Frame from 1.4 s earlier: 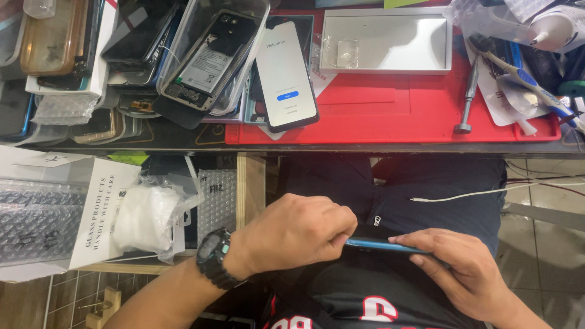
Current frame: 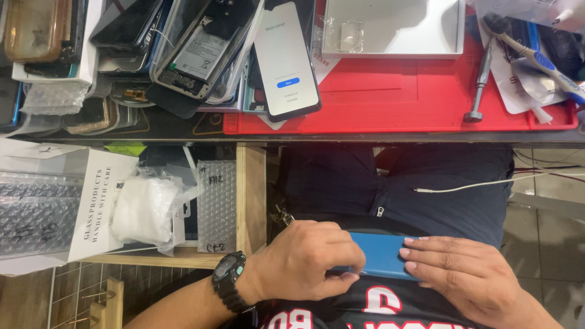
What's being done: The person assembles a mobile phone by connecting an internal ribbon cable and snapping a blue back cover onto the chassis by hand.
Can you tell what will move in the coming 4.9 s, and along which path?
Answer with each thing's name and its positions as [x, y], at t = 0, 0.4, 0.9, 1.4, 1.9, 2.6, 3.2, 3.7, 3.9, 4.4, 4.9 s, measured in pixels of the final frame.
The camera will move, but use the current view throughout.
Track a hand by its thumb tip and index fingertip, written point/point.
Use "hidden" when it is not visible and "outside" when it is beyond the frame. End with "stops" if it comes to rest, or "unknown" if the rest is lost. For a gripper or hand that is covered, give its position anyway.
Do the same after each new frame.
blue smartphone: [388, 256] [390, 253] [395, 240] [397, 239] [395, 234] [390, 228] [387, 226] [371, 219] [368, 217] [367, 212] [369, 212]
left hand: [355, 279]/[355, 270] [360, 274]/[356, 269] [353, 244]/[354, 234] [358, 234]/[351, 238] [356, 227]/[351, 228] [357, 219]/[352, 215] [353, 214]/[348, 209] [340, 202]/[337, 195] [336, 199]/[335, 195] [341, 204]/[337, 201] [337, 199]/[334, 195]
right hand: [416, 284]/[408, 261] [418, 280]/[412, 255] [437, 258]/[426, 239] [427, 261]/[421, 239] [421, 257]/[419, 236] [416, 252]/[414, 231] [410, 252]/[410, 229] [378, 234]/[379, 218] [371, 232]/[369, 215] [373, 229]/[371, 213] [377, 226]/[375, 210]

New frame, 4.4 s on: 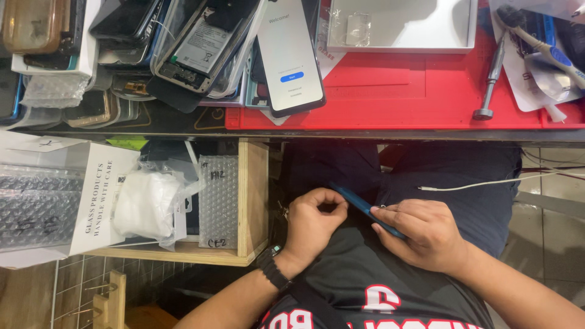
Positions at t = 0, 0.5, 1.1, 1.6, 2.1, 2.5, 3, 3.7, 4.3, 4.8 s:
blue smartphone: [370, 211] [372, 211] [378, 201] [379, 200] [389, 205] [393, 207] [401, 201] [398, 199] [385, 198] [382, 197]
left hand: [343, 202]/[340, 199] [339, 197]/[336, 193] [327, 190]/[327, 185] [357, 167]/[352, 167] [359, 173]/[367, 163] [370, 172]/[375, 165] [360, 172]/[361, 167] [368, 192]/[375, 178] [365, 187]/[369, 178] [351, 174]/[367, 168]
right hand: [376, 228]/[375, 212] [380, 225]/[378, 209] [409, 212]/[400, 196] [414, 212]/[396, 195] [404, 219]/[401, 203] [412, 225]/[407, 207] [419, 216]/[423, 201] [443, 196]/[439, 186] [406, 210]/[407, 196] [419, 204]/[415, 191]

